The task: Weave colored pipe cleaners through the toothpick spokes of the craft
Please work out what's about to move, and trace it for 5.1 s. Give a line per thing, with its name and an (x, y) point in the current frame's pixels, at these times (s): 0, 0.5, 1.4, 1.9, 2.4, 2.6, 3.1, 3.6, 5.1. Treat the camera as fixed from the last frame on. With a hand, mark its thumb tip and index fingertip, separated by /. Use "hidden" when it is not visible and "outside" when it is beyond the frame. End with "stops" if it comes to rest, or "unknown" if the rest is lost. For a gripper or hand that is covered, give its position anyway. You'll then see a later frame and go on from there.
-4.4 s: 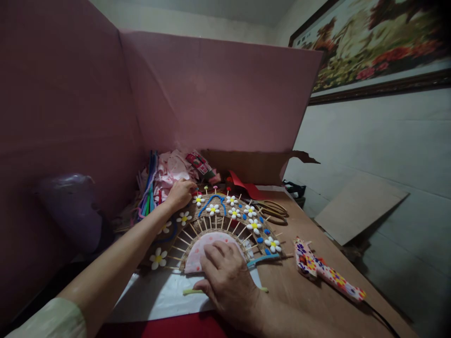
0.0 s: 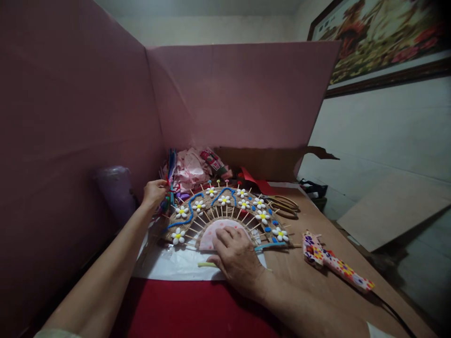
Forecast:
red pipe cleaner: (170, 187) (171, 186) (174, 183) (167, 172) (186, 176) (196, 179) (228, 222) (223, 224) (269, 270)
right hand: (207, 259)/(213, 243) (207, 260)/(213, 245) (208, 259)/(213, 244) (208, 259)/(213, 244) (209, 258)/(213, 245) (215, 248)/(216, 231) (233, 231)/(228, 228) (229, 236)/(227, 243) (240, 218)/(240, 230)

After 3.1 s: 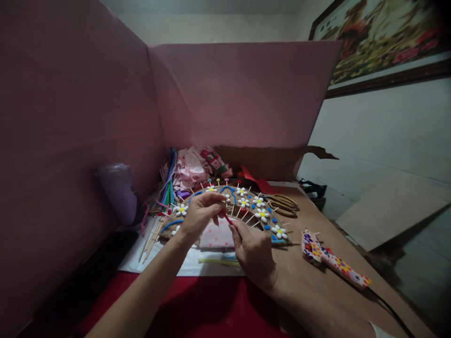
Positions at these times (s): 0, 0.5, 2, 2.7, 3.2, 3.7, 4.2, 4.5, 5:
red pipe cleaner: (228, 219) (223, 221) (268, 266) (266, 256) (266, 273) (267, 275) (257, 270) (255, 263) (228, 227)
yellow-green pipe cleaner: (227, 262) (227, 262) (227, 262) (181, 183) (169, 205) stops
left hand: (226, 206)/(227, 200) (217, 196)/(212, 189) (238, 274)/(234, 270) (176, 193)/(177, 194) (228, 217)/(233, 222) (224, 221)/(227, 228) (230, 220)/(228, 224) (230, 216)/(226, 221) (231, 223)/(225, 228)
right hand: (233, 228)/(228, 224) (229, 232)/(227, 239) (240, 215)/(240, 226) (249, 207)/(247, 217) (234, 223)/(232, 240) (231, 223)/(232, 234) (230, 223)/(232, 233) (229, 223)/(230, 231) (228, 228)/(230, 237)

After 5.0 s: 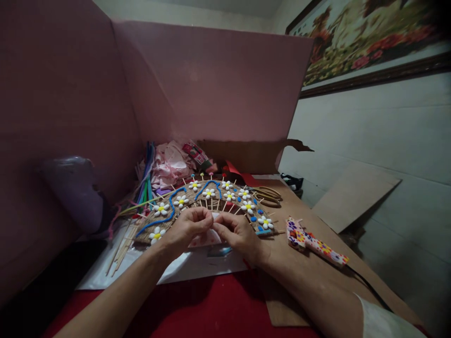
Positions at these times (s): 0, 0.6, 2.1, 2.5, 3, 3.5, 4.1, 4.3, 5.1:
left hand: (216, 218)/(210, 224) (214, 212)/(211, 212) (216, 218)/(214, 223) (218, 216)/(213, 224) (213, 225)/(214, 232) (216, 215)/(214, 223) stops
right hand: (213, 224)/(215, 233) (221, 219)/(220, 223) (221, 222)/(217, 223) (220, 221)/(216, 221) (218, 229)/(213, 230) (219, 222)/(216, 222) stops

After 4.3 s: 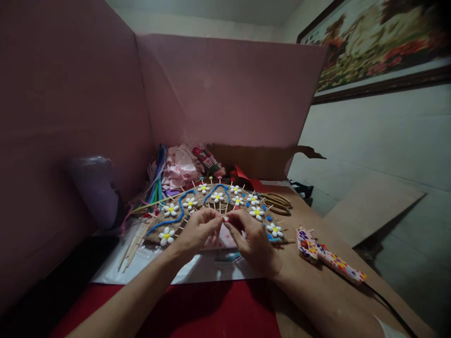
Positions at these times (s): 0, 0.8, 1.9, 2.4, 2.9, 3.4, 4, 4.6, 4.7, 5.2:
red pipe cleaner: (224, 220) (224, 220) (224, 224) (224, 222) (219, 238) (222, 227) (224, 219) (224, 221) (225, 220) (224, 226)
left hand: (227, 217)/(221, 225) (228, 219)/(224, 225) (228, 224)/(222, 230) (230, 222)/(225, 227) (222, 238)/(215, 244) (225, 228)/(219, 235) (227, 219)/(221, 226) (227, 220)/(222, 225) (228, 220)/(223, 225) (225, 224)/(218, 235)
right hand: (229, 223)/(223, 223) (230, 224)/(226, 224) (232, 225)/(225, 228) (231, 223)/(228, 226) (226, 236)/(222, 240) (228, 229)/(222, 232) (229, 224)/(225, 226) (229, 226)/(226, 227) (229, 225)/(226, 226) (229, 226)/(227, 230)

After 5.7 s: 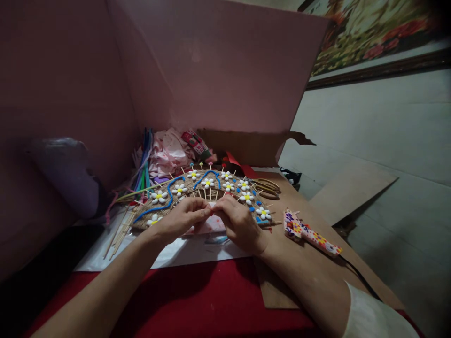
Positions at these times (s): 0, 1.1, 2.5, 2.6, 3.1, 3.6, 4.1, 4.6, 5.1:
red pipe cleaner: (211, 212) (213, 214) (214, 204) (214, 203) (213, 202) (213, 208) (216, 210) (213, 204) (215, 205)
left hand: (215, 211)/(209, 220) (215, 212)/(208, 221) (216, 203)/(213, 205) (216, 203)/(213, 209) (215, 201)/(211, 208) (217, 207)/(209, 216) (218, 210)/(214, 216) (215, 204)/(211, 207) (215, 205)/(217, 207)
right hand: (219, 213)/(212, 215) (218, 213)/(216, 217) (219, 205)/(220, 209) (220, 206)/(219, 210) (220, 210)/(214, 211) (225, 208)/(218, 211) (216, 208)/(218, 214) (216, 212)/(214, 218) (218, 212)/(213, 215)

